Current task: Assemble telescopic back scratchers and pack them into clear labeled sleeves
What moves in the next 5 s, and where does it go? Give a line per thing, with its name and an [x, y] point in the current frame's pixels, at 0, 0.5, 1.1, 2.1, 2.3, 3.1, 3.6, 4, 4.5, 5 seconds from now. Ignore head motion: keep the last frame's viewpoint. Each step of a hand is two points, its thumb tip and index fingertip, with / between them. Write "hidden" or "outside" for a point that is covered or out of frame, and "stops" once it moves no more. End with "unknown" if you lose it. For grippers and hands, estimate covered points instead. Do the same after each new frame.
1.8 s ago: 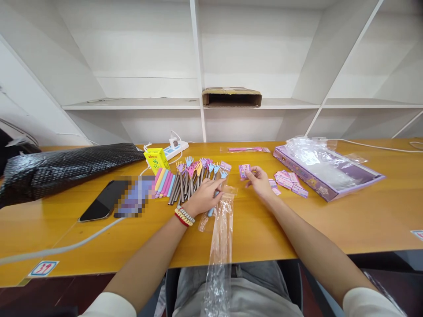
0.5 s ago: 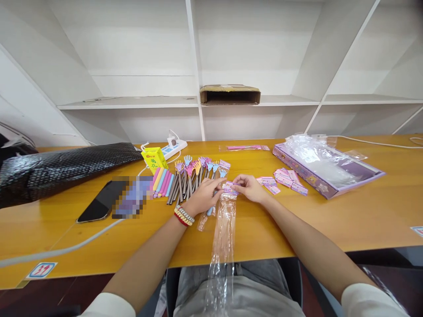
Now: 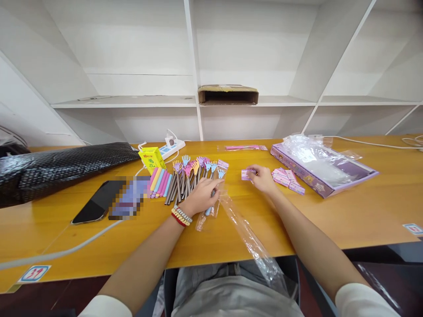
clear plastic sleeve: [250, 240] [245, 242] [222, 245] [225, 251] [225, 250] [244, 210] [239, 208] [236, 204] [236, 182] [232, 184]
pink label card: [248, 174] [258, 179] stops
left hand: [218, 191]/[226, 181] [219, 191]/[223, 191] [219, 190]/[224, 178] [223, 193]/[225, 194] [225, 195]/[225, 195] [203, 174]/[203, 175] [206, 174]/[204, 173] [204, 172]/[201, 168] [210, 181]/[207, 174] [221, 189]/[223, 176]
right hand: [249, 173]/[246, 172] [263, 174]/[260, 176] [256, 172]/[256, 168] [228, 196]/[225, 195] [229, 194]/[228, 198] [231, 196]/[230, 192] [231, 199]/[230, 195] [232, 199]/[232, 195] [238, 178]/[240, 178] [235, 185]/[236, 178]

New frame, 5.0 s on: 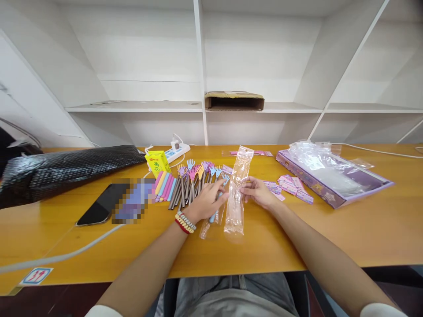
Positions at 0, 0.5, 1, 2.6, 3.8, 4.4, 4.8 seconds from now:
clear plastic sleeve: [238, 190] [229, 198] [272, 171] hidden hidden hidden hidden
left hand: [227, 195]/[228, 182] [227, 195]/[231, 191] [223, 194]/[225, 180] [221, 194]/[224, 190] [216, 191]/[213, 195] [219, 193]/[214, 197] [221, 194]/[217, 196]
right hand: [241, 191]/[242, 184] [238, 192]/[238, 187] [282, 159]/[283, 157] [277, 161]/[277, 160] [231, 197]/[229, 192] [230, 199]/[227, 190] [226, 204]/[222, 190]

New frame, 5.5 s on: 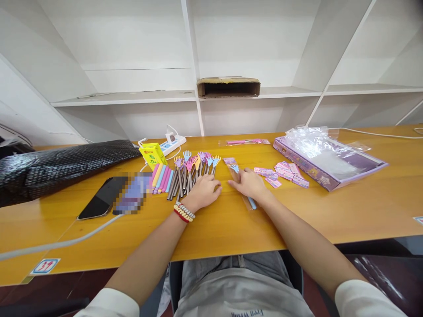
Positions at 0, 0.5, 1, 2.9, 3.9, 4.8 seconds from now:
blue back scratcher: [243, 186] [243, 185] [229, 186] [203, 165] [210, 168] [226, 174]
clear plastic sleeve: [243, 188] [244, 188] [232, 187] [194, 163] stops
pink label card: [230, 161] [227, 161] [213, 150] [154, 139] [156, 144] [158, 147]
left hand: [222, 187]/[220, 188] [222, 189]/[221, 189] [223, 183]/[222, 184] [198, 161]/[201, 163] [203, 162]/[205, 163] [206, 165]/[205, 162]
right hand: [229, 182]/[239, 179] [239, 179]/[240, 180] [230, 173]/[234, 177] [236, 186]/[236, 184] [235, 176]/[235, 179] [242, 183]/[243, 185]

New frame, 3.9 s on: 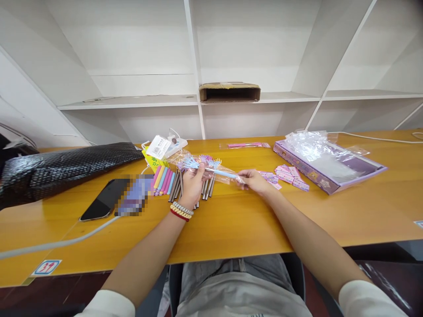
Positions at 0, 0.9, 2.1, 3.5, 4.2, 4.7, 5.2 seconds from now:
blue back scratcher: [211, 171] [227, 176] [248, 162] [251, 164] [246, 166] [247, 167] [234, 163]
clear plastic sleeve: [200, 168] [198, 168] [218, 209] [223, 215] [217, 219] [232, 227] [227, 231]
pink label card: [159, 147] [161, 149] [222, 180] [226, 167] [229, 173] [230, 176] [231, 180]
left hand: [205, 164]/[207, 166] [208, 168]/[207, 164] [227, 183]/[228, 181] [226, 183]/[222, 171] [230, 187]/[226, 184] [228, 184]/[223, 192] [230, 187]/[227, 190]
right hand: [236, 179]/[236, 181] [242, 186]/[243, 188] [237, 171]/[233, 173] [237, 175]/[228, 178] [235, 177]/[227, 181] [234, 178]/[229, 184] [233, 179]/[233, 179]

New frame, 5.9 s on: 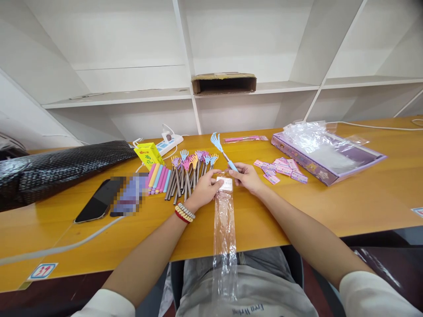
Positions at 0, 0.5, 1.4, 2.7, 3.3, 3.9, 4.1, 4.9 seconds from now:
blue back scratcher: [226, 158] [235, 163] stops
clear plastic sleeve: [225, 233] [225, 238] [215, 239] [209, 232] [196, 233] [217, 237] [229, 238] [221, 231]
left hand: [225, 181]/[223, 173] [219, 181]/[219, 169] [227, 187]/[223, 168] [228, 185]/[223, 194] [223, 186]/[217, 194] [226, 185]/[227, 173] [227, 188]/[226, 173] [222, 180]/[217, 170]
right hand: [229, 171]/[228, 168] [241, 169]/[244, 171] [225, 184]/[228, 185] [232, 171]/[236, 178] [225, 175]/[222, 175] [227, 176]/[227, 178] [227, 173]/[226, 179] [231, 169]/[231, 174]

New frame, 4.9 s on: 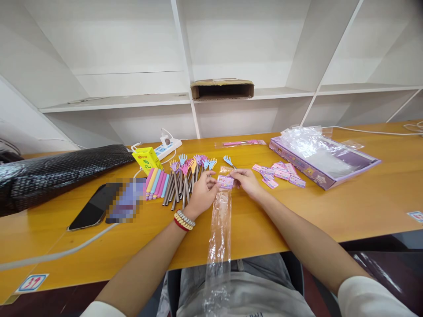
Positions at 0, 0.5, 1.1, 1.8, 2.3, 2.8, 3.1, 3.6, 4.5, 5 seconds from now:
clear plastic sleeve: [220, 238] [214, 243] [224, 242] [215, 239] [222, 244] [226, 247] [229, 245] [224, 242] [238, 239] [235, 239]
pink label card: [225, 182] [224, 184] [227, 182] [242, 163] [237, 170] [233, 171] [233, 171] [239, 165] [278, 167] hidden
left hand: [221, 184]/[216, 175] [220, 185]/[219, 178] [224, 186]/[221, 178] [222, 188]/[220, 178] [224, 191]/[224, 180] [224, 194]/[228, 184] [222, 193]/[227, 179] [218, 190]/[225, 182] [223, 188]/[225, 183] [223, 186]/[219, 176]
right hand: [230, 174]/[229, 179] [235, 179]/[229, 180] [230, 180]/[230, 181] [243, 163]/[245, 166] [238, 167]/[240, 170] [236, 169]/[237, 171] [236, 168]/[237, 171] [241, 167]/[244, 158] [279, 163]/[278, 160] [223, 186]/[228, 189]

